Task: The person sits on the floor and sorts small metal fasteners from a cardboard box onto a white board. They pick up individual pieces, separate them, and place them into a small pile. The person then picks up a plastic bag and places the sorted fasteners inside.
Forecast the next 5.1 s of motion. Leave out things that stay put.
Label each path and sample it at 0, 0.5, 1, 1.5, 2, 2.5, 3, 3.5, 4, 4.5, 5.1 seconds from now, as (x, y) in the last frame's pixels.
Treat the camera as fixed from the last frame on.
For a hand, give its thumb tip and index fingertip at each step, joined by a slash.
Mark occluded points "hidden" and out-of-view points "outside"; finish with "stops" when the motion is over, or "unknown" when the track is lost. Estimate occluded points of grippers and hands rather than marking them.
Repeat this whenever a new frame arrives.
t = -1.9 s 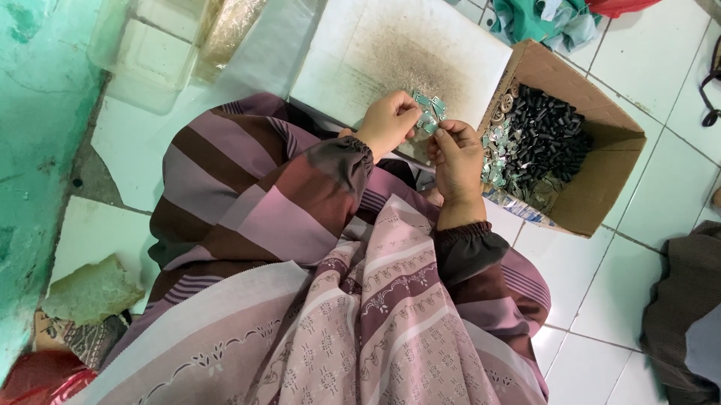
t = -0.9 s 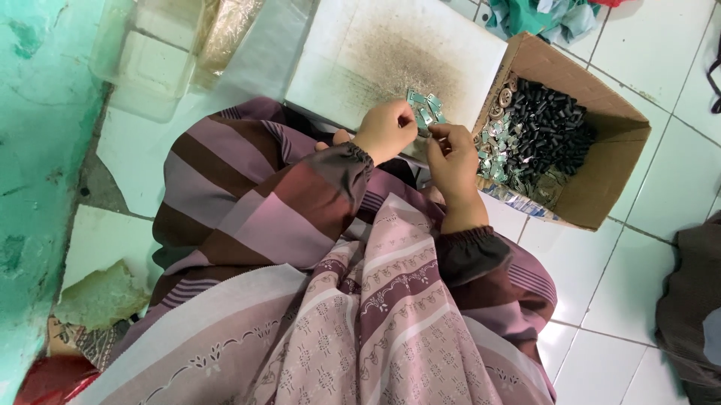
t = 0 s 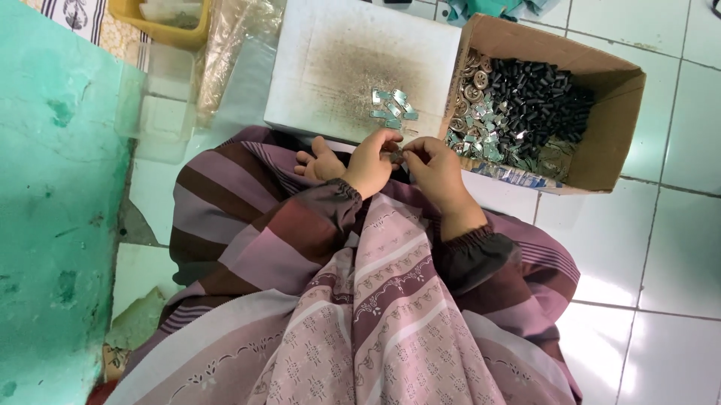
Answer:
small metal fastener: hidden hidden hidden hidden hidden (473, 133) (379, 110) (372, 104) hidden hidden hidden
left hand: (389, 154)/(400, 136) (470, 149)/(495, 122) (467, 183)/(467, 169) (460, 185)/(459, 172) (459, 176)/(474, 157) (467, 142)/(478, 124) (371, 107)/(377, 101) (360, 106)/(364, 95) (441, 156)/(445, 150) (482, 163)/(469, 169) (468, 134)/(465, 138)
right hand: (408, 153)/(405, 147) (485, 151)/(481, 142) (501, 154)/(498, 155) (485, 157)/(486, 151) (487, 153)/(492, 153) (482, 132)/(484, 127) (386, 107)/(386, 104) (390, 101)/(386, 92) (506, 148)/(502, 136) (504, 156)/(501, 151) (485, 148)/(486, 150)

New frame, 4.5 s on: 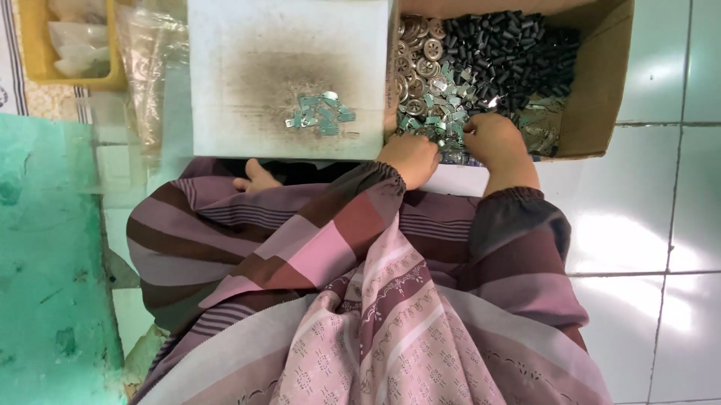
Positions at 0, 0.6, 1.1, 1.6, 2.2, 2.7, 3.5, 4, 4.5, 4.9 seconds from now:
small metal fastener: hidden hidden hidden (442, 117) (298, 116) (318, 122) hidden hidden hidden hidden
left hand: (439, 154)/(429, 161) (429, 118)/(427, 122) (429, 119)/(430, 123) (428, 127)/(439, 115) (296, 136)/(299, 127) (308, 128)/(315, 124) (396, 142)/(396, 148) (431, 119)/(432, 125) (428, 119)/(426, 127) (427, 119)/(427, 125)
right hand: (467, 138)/(465, 132) (451, 130)/(454, 130) (455, 120)/(457, 118) (449, 121)/(448, 114) (355, 138)/(351, 131) (326, 132)/(322, 128) (476, 124)/(471, 117) (475, 116)/(471, 109) (463, 118)/(468, 112) (461, 122)/(463, 118)

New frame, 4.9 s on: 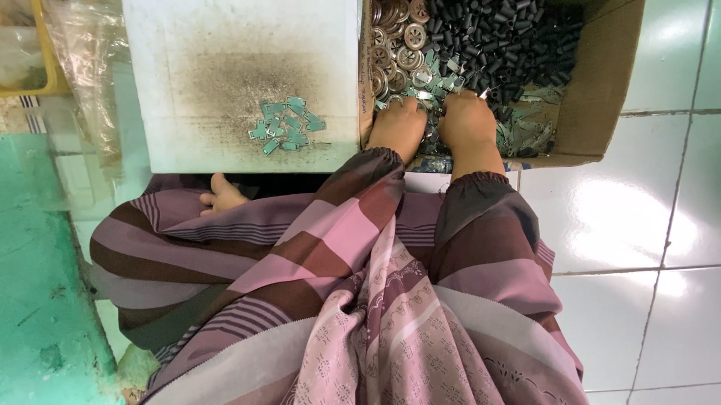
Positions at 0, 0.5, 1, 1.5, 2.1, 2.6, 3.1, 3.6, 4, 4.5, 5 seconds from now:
small metal fastener: hidden hidden (437, 95) (270, 112) (262, 115) hidden hidden hidden hidden hidden hidden
left hand: (409, 120)/(409, 127) (410, 117)/(410, 122) (416, 114)/(429, 107) (258, 113)/(264, 104) (248, 111)/(253, 110) (364, 165)/(364, 158) (432, 152)/(424, 155) (426, 117)/(422, 129) (423, 117)/(421, 124) (436, 107)/(426, 118) (421, 110)/(424, 116)
right hand: (447, 120)/(449, 116) (445, 115)/(445, 111) (451, 99)/(451, 90) (309, 127)/(302, 121) (269, 118)/(263, 114) (429, 159)/(425, 148) (459, 128)/(453, 120) (442, 113)/(443, 107) (445, 109)/(447, 108) (453, 102)/(453, 100) (458, 98)/(458, 93)

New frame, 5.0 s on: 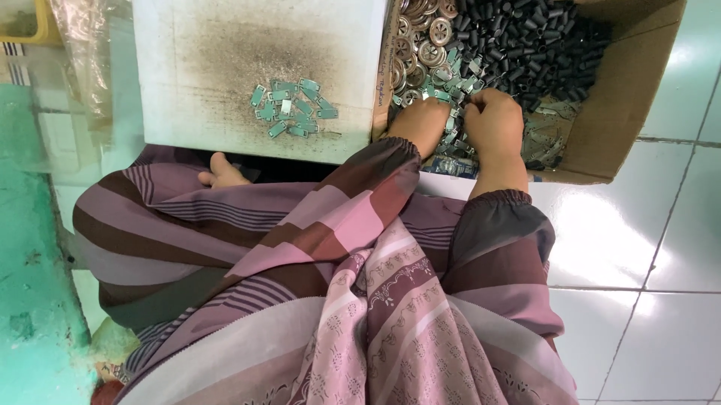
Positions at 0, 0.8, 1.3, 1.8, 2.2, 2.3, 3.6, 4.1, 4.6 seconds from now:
small metal fastener: hidden (422, 145) (359, 165) (282, 98) (285, 85) (286, 90) hidden hidden hidden
left hand: (432, 116)/(435, 122) (414, 155)/(425, 142) (358, 170)/(368, 153) (277, 96)/(285, 89) (263, 83)/(268, 90) (264, 78)/(272, 87) (57, 85)/(47, 62) (65, 82)/(49, 56) (95, 88)/(64, 52)
right hand: (472, 109)/(472, 104) (468, 132)/(475, 119) (360, 171)/(362, 163) (281, 109)/(284, 104) (288, 85)/(291, 80) (288, 87)/(287, 77) (126, 60)/(114, 39) (121, 62)/(120, 54) (121, 52)/(107, 46)

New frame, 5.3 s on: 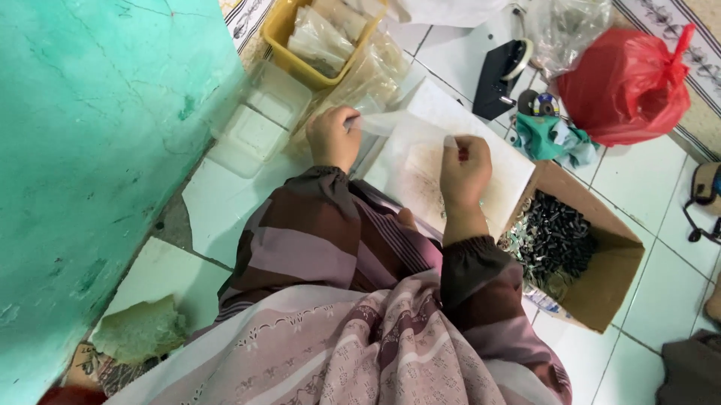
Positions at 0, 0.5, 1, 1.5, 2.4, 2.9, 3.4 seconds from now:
clear plastic bag: (408, 149) (412, 195) (452, 284) (473, 316) (519, 289) (516, 278) (520, 281)
left hand: (356, 122)/(357, 117) (349, 126)/(345, 120) (361, 148)/(362, 143) (454, 260)/(462, 262) (508, 287)/(513, 281) (476, 275)/(481, 273) (476, 267)/(470, 267)
right hand: (453, 142)/(455, 141) (486, 246)/(487, 251) (513, 300)/(515, 309) (522, 336)/(527, 346) (562, 333)/(612, 284) (544, 289)/(551, 285) (558, 297)/(571, 302)

